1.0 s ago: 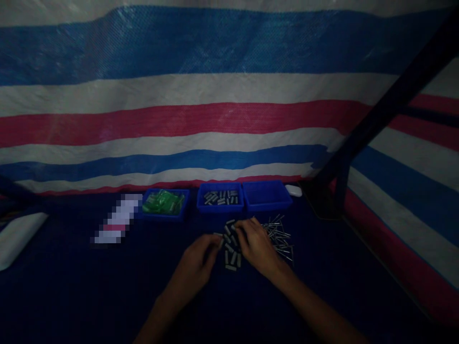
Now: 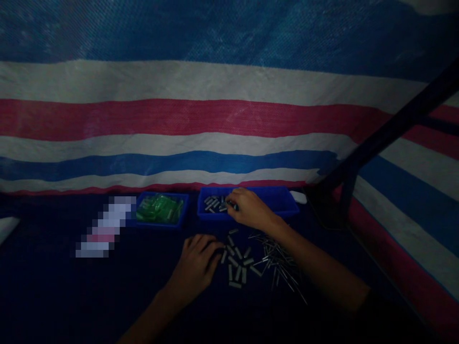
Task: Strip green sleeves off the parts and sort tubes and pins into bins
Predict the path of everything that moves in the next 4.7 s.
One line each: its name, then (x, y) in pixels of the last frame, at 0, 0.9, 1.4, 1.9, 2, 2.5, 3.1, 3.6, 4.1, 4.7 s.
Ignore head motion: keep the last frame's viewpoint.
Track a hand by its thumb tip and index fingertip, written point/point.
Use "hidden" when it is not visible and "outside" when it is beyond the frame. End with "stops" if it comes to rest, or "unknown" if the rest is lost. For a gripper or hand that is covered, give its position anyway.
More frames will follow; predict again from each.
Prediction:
small metal tube: hidden (219, 248) (217, 249) (208, 241) (208, 247) (213, 250) (221, 205) hidden hidden hidden
small metal tube: hidden hidden hidden hidden hidden hidden (229, 271) (219, 265) (214, 253) (228, 210)
left hand: (216, 254)/(224, 247) (211, 254)/(216, 250) (210, 251)/(213, 250) (201, 241)/(204, 246) (204, 244)/(207, 250) (210, 253)/(212, 251) (231, 283)/(234, 264) (217, 267)/(221, 263) (210, 251)/(214, 255) (218, 263)/(221, 255)
right hand: (228, 204)/(225, 205) (216, 209)/(212, 212) (217, 208)/(218, 216) (213, 247)/(207, 235) (216, 259)/(208, 251) (219, 253)/(215, 250) (224, 206)/(222, 206) (212, 211)/(214, 212) (216, 237)/(211, 233) (232, 212)/(229, 212)

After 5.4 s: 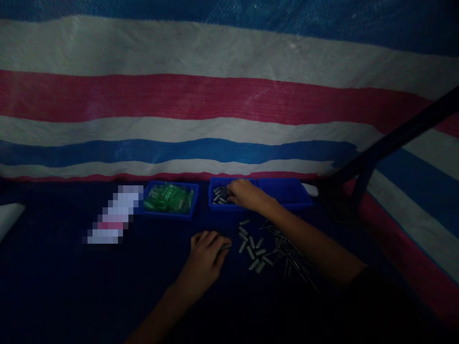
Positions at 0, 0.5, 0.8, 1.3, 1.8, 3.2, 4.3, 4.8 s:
small metal tube: (227, 246) (226, 244) (230, 249) (231, 250) (243, 220) hidden hidden hidden
small metal tube: hidden hidden hidden hidden hidden hidden (248, 223) (245, 198)
left hand: (224, 248)/(232, 246) (223, 245)/(226, 246) (225, 243)/(227, 255) (230, 253)/(232, 247) (225, 247)/(229, 237) (239, 256)/(237, 248) (244, 261)/(248, 248) (242, 257)/(243, 258)
right hand: (228, 198)/(228, 198) (246, 209)/(240, 211) (235, 253)/(229, 247) (239, 249)/(235, 253) (248, 223)/(243, 223) (249, 242)/(240, 240) (260, 227)/(254, 225) (245, 199)/(243, 197)

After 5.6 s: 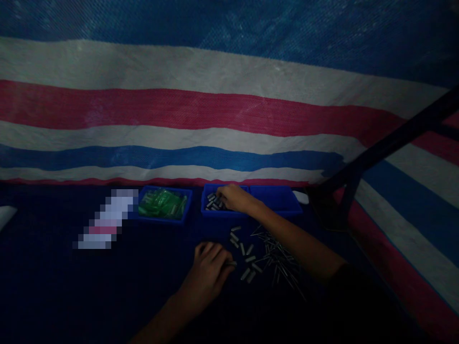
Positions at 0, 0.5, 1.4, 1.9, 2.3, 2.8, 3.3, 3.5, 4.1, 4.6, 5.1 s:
small metal tube: (232, 263) (233, 263) (227, 253) (233, 199) (231, 197) hidden hidden hidden hidden hidden hidden
left hand: (230, 265)/(232, 265) (231, 265)/(232, 265) (223, 252)/(224, 251) (224, 252)/(227, 249) (226, 256)/(229, 254) (228, 259)/(232, 261) (228, 252)/(240, 242) (229, 250)/(234, 247) (226, 247)/(229, 246) (220, 241)/(224, 239) (221, 243)/(225, 237)
right hand: (223, 197)/(217, 197) (222, 199)/(222, 199) (231, 262)/(226, 255) (232, 198)/(231, 198) (234, 195)/(233, 195) (234, 201)/(230, 200) (249, 208)/(244, 211) (253, 239)/(246, 241) (235, 257)/(229, 254) (230, 250)/(225, 249) (226, 198)/(225, 200)

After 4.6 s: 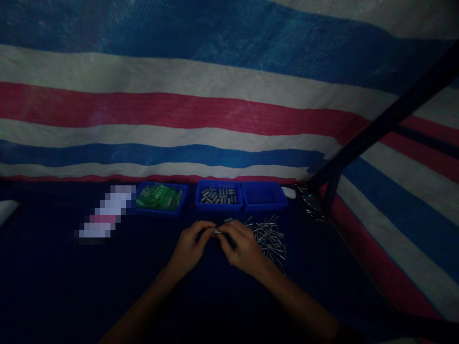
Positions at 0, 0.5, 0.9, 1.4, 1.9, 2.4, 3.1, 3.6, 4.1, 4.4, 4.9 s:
small metal tube: hidden (227, 229) (227, 229) (230, 228) (227, 232) (237, 198) hidden hidden hidden hidden hidden
small metal tube: hidden hidden hidden hidden (219, 227) (218, 228) (219, 227) (224, 230) (230, 214) (230, 194) hidden
small metal tube: hidden hidden hidden hidden hidden (229, 239) (229, 239) (229, 239) (229, 239) (227, 239) (220, 228)
left hand: (212, 229)/(216, 228) (213, 232)/(217, 227) (215, 236)/(220, 235) (226, 229)/(229, 223) (217, 231)/(222, 225) (209, 233)/(222, 229) (216, 224)/(219, 216) (221, 232)/(222, 226) (226, 245)/(227, 237) (222, 239)/(225, 239) (214, 227)/(216, 232)
right hand: (221, 235)/(216, 235) (220, 193)/(218, 195) (222, 191)/(220, 194) (242, 223)/(237, 225) (231, 237)/(227, 233) (240, 204)/(234, 202) (226, 211)/(223, 206) (229, 229)/(226, 234) (232, 214)/(230, 214) (228, 192)/(229, 191) (227, 197)/(225, 193)

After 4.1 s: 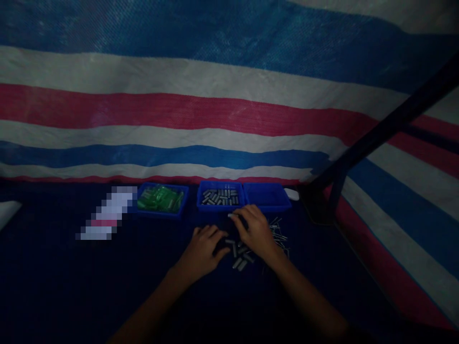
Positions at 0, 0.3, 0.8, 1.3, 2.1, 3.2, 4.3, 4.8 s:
small metal tube: (231, 215) (231, 194) hidden hidden hidden hidden hidden hidden
small metal tube: (230, 241) (228, 241) (221, 229) (229, 216) hidden hidden hidden hidden
small metal tube: hidden hidden hidden hidden (225, 247) (230, 193) hidden hidden
left hand: (227, 246)/(228, 238) (223, 241)/(225, 241) (215, 229)/(217, 234) (221, 234)/(227, 230) (232, 254)/(228, 246) (239, 263)/(236, 246) (245, 275)/(249, 258) (234, 246)/(236, 245)
right hand: (233, 215)/(231, 215) (229, 193)/(230, 192) (228, 198)/(226, 194) (231, 216)/(229, 221) (247, 228)/(241, 227) (235, 194)/(233, 191) (241, 196)/(245, 185) (239, 233)/(235, 226)

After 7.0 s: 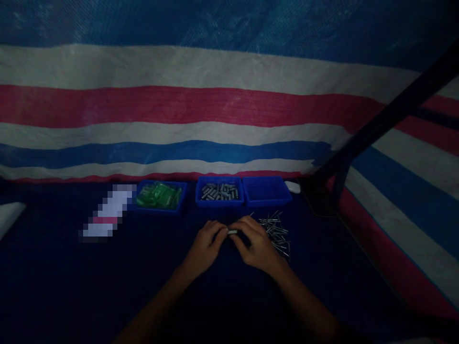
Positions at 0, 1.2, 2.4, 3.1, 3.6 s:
thin metal pin: hidden hidden hidden (206, 237) (227, 238)
left hand: (226, 228)/(229, 236) (224, 218)/(224, 234) (226, 247)/(226, 233) (203, 242)/(203, 243) (224, 235)/(226, 240)
right hand: (233, 235)/(228, 231) (234, 231)/(226, 225) (246, 224)/(240, 221) (233, 240)/(227, 237) (233, 243)/(230, 243)

